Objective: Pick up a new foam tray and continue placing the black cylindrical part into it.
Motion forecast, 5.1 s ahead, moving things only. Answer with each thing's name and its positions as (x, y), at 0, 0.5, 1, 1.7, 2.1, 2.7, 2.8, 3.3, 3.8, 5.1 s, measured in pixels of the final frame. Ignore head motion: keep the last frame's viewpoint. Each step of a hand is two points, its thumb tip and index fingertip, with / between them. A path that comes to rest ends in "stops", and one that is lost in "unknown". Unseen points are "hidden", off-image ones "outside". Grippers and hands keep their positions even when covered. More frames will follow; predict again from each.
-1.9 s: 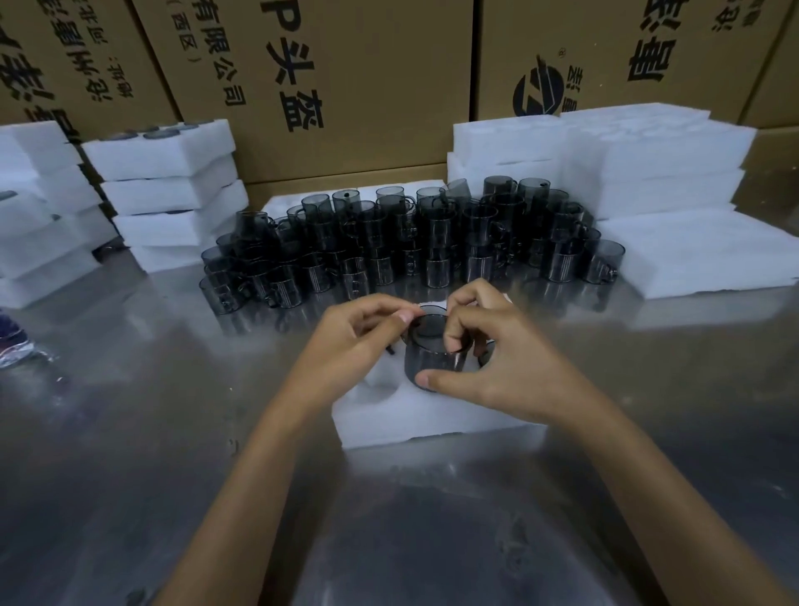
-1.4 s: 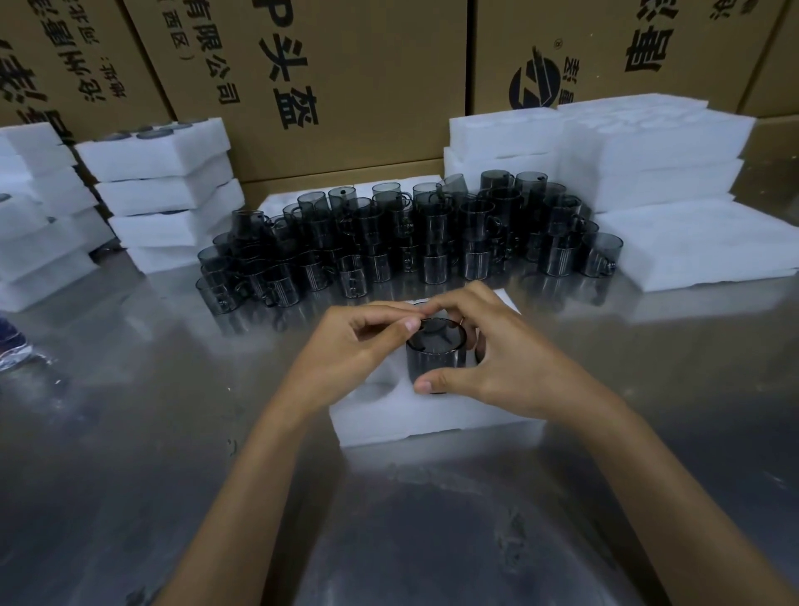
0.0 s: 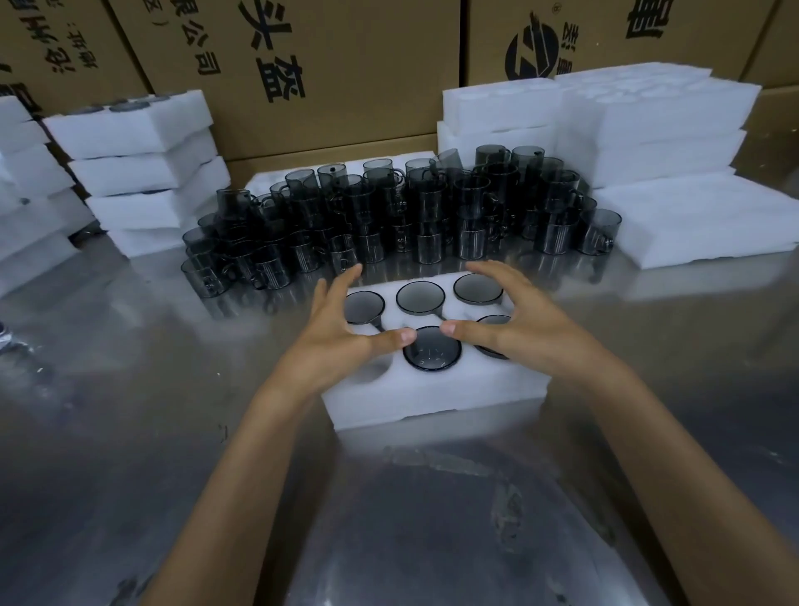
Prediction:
white foam tray: (432, 350) (447, 338) (463, 326) stops
smoky black glass mug: (432, 349) (446, 338) (450, 328) stops
smoky black glass mug: (345, 255) (345, 255) (345, 255) (326, 252) (320, 277) (386, 313) (384, 318) (386, 316) (389, 310) (391, 334)
left hand: (417, 335)/(369, 260) (427, 320)/(387, 257) (355, 271)/(326, 255) (305, 275)/(305, 261) (303, 274)/(315, 242) (361, 294)/(386, 270) (357, 296)/(385, 275) (359, 286)/(377, 272) (363, 279)/(382, 266) (378, 316)/(393, 315)
right hand: (444, 327)/(461, 262) (455, 316)/(478, 256) (513, 251)/(515, 241) (515, 257)/(511, 250) (518, 259)/(511, 242) (383, 339)/(393, 271) (383, 343)/(388, 276) (381, 337)/(391, 294) (387, 335)/(408, 270) (398, 329)/(419, 291)

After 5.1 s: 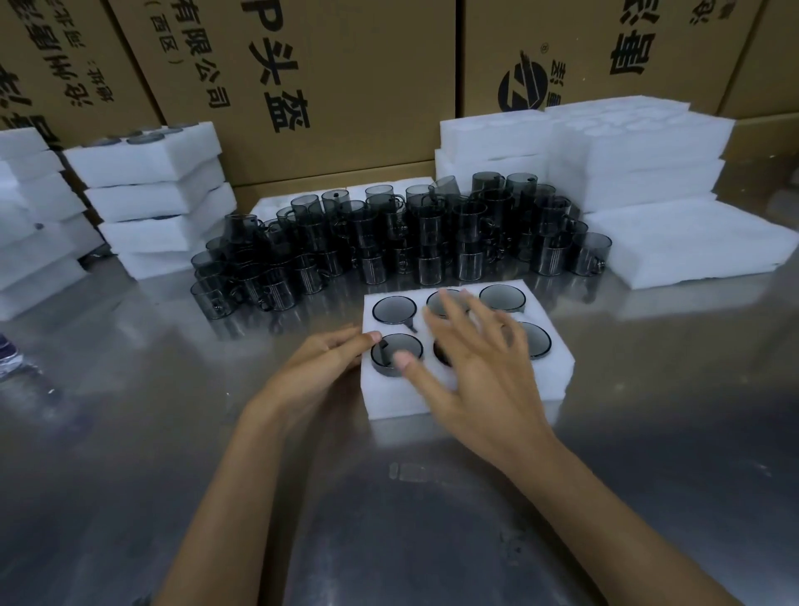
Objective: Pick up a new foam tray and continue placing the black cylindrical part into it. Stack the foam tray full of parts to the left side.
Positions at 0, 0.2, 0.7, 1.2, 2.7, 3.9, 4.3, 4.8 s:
white foam tray: (464, 347) (464, 347) (465, 344) (464, 346) (225, 221) (119, 290) (122, 297) (131, 300)
smoky black glass mug: (444, 350) (444, 350) (444, 350) (444, 350) (248, 223) (156, 273) stops
smoky black glass mug: (397, 354) (396, 353) (396, 354) (395, 354) (219, 280) (146, 295) stops
left hand: (383, 337)/(397, 336) (389, 336)/(400, 329) (388, 364)/(392, 313) (386, 340)/(375, 306) (202, 261)/(226, 256) (152, 301)/(96, 351) (134, 308)/(92, 347) (173, 285)/(101, 306)
right hand: (404, 350)/(422, 313) (500, 293)/(524, 259) (387, 394)/(377, 362) (428, 362)/(422, 339) (484, 281)/(462, 292) (471, 280)/(449, 313) stops

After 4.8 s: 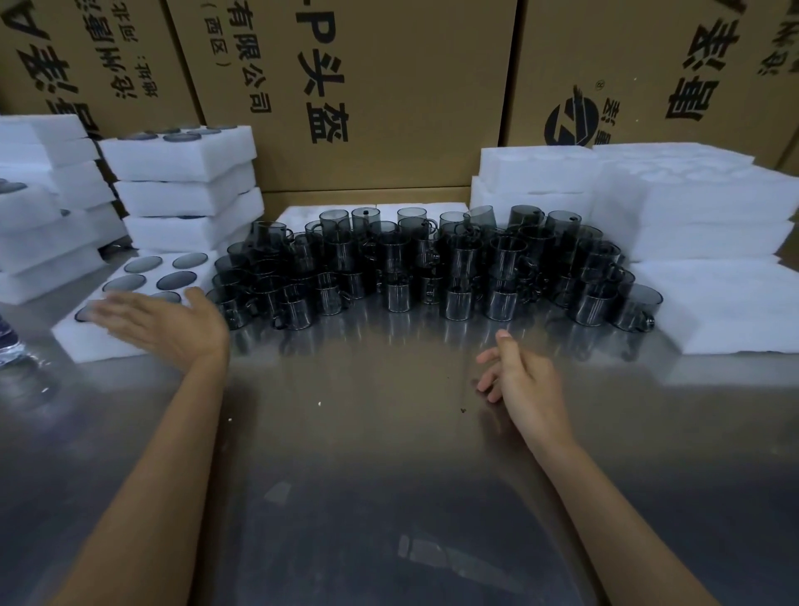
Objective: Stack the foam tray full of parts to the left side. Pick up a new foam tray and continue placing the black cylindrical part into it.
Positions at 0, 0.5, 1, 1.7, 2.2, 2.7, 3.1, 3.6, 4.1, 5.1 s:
white foam tray: (727, 301) (727, 301) (727, 301) outside (520, 391) (491, 433) (496, 430) (500, 438) stops
smoky black glass mug: hidden hidden hidden hidden hidden (543, 256) (531, 256) (482, 269) (420, 371) (416, 369)
left hand: (188, 292)/(111, 306) (359, 305)/(334, 255) (541, 368)/(546, 339) (531, 359)/(543, 357) (388, 312)/(420, 321) (408, 376)/(423, 331) (402, 372)/(427, 339) (408, 353)/(418, 332) (422, 329)/(421, 308) (411, 334)/(414, 331)
right hand: (505, 330)/(477, 362) (501, 338)/(479, 364) (566, 338)/(564, 315) (690, 292)/(710, 273) (407, 434)/(447, 427) (485, 297)/(482, 287) (523, 269)/(524, 242) (479, 286)/(495, 280) (427, 340)/(416, 355) (434, 347)/(431, 335)

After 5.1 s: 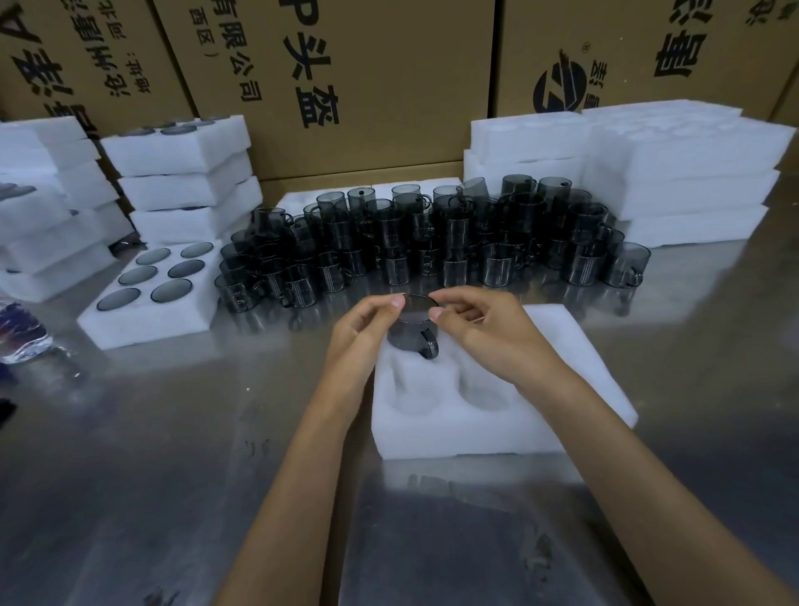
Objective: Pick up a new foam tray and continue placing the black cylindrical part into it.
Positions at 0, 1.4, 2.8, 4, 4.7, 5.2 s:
smoky black glass mug: hidden hidden (467, 277) (478, 318) (474, 326) (474, 330)
left hand: (407, 296)/(411, 296) (381, 308)/(394, 308) (459, 314)/(449, 257) (471, 324)/(463, 277) (464, 329)/(466, 278) (465, 342)/(468, 302)
right hand: (431, 308)/(427, 297) (445, 295)/(439, 281) (439, 292)/(477, 296) (494, 310)/(490, 295) (493, 331)/(473, 287) (486, 343)/(467, 304)

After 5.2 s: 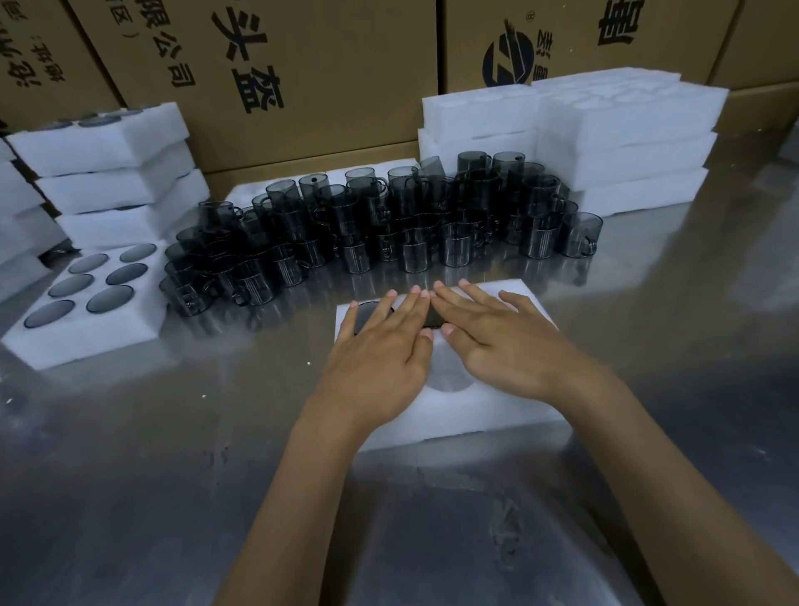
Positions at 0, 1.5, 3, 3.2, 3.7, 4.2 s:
smoky black glass mug: hidden (518, 198) (535, 290) (530, 295) (523, 297) (475, 291)
left hand: (424, 326)/(425, 284) (377, 292)/(379, 258) (477, 306)/(487, 260) (482, 314)/(487, 270) (485, 314)/(487, 271) (358, 293)/(382, 282)
right hand: (446, 324)/(425, 287) (497, 228)/(514, 224) (512, 306)/(488, 269) (512, 313)/(486, 278) (510, 315)/(483, 281) (403, 216)/(402, 218)

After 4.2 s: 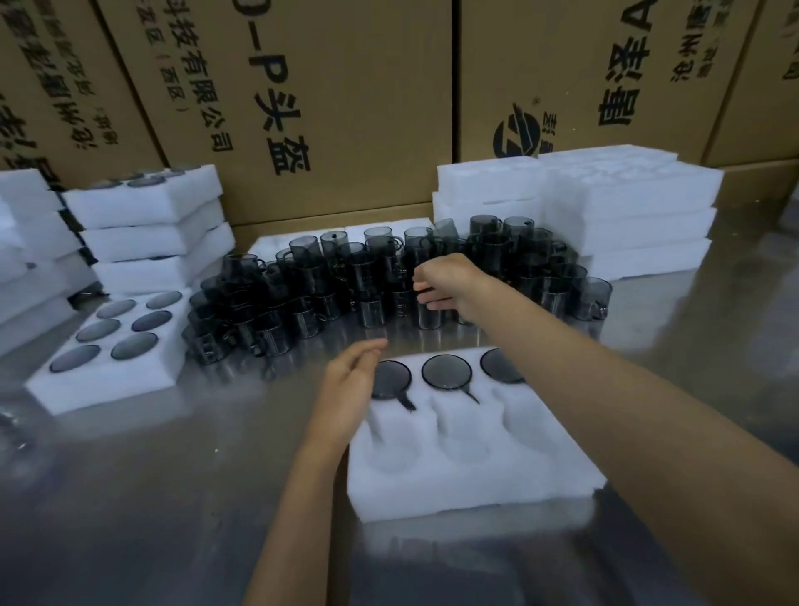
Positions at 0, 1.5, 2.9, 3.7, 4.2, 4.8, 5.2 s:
smoky black glass mug: hidden (400, 376) (376, 433) (370, 408) (388, 401) stops
smoky black glass mug: hidden hidden hidden hidden (355, 268) (432, 309) (443, 366)
left hand: (375, 351)/(397, 341) (451, 402)/(393, 357) (364, 421)/(368, 372) (339, 335)/(346, 305) (367, 285)/(356, 270) (412, 337)/(418, 321) (428, 396)/(427, 328)
right hand: (418, 277)/(417, 278) (408, 341)/(402, 343) (388, 439)/(374, 385) (373, 404)/(366, 372) (453, 309)/(433, 317) (431, 345)/(435, 269) (437, 393)/(440, 324)

